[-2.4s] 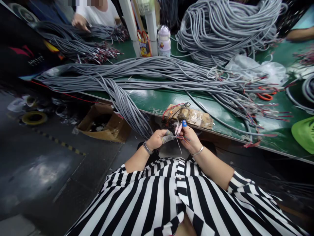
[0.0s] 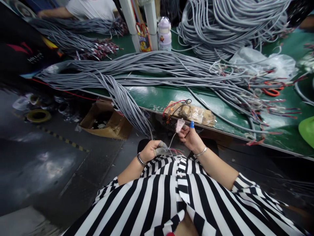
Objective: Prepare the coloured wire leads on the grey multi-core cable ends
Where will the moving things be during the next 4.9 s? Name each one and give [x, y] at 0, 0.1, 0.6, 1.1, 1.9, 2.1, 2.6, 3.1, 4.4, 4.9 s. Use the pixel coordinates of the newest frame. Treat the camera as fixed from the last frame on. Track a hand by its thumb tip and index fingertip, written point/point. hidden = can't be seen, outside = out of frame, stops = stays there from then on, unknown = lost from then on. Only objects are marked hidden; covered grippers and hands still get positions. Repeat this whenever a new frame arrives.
grey multi-core cable: [164, 149] [164, 151] [154, 131] hidden hidden hidden hidden hidden hidden hidden
grey multi-core cable: hidden hidden hidden [171, 86] [250, 165] [214, 167] [137, 148] [138, 145] [142, 145] [138, 146]
left hand: [167, 151]/[166, 151] [166, 151]/[166, 151] [159, 118]/[161, 115] [175, 93]/[173, 89] [245, 164]/[241, 157] [216, 175]/[211, 171] [150, 156]/[150, 159] [156, 153]/[155, 157] [173, 142]/[173, 145] [176, 153]/[177, 152]
right hand: [192, 119]/[180, 127] [190, 121]/[182, 128] [206, 118]/[203, 118] [220, 108]/[212, 110] [219, 110]/[213, 111] [218, 111]/[213, 112] [194, 129]/[190, 124] [192, 132]/[189, 131] [196, 139]/[194, 141] [192, 149]/[189, 152]

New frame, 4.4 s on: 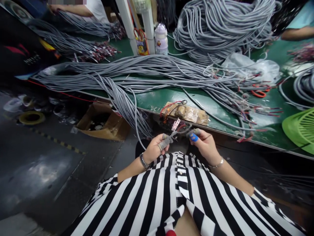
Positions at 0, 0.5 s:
left hand: [170, 140]/[170, 143] [173, 151]/[174, 150]
right hand: [191, 136]/[190, 138] [187, 146]/[185, 149]

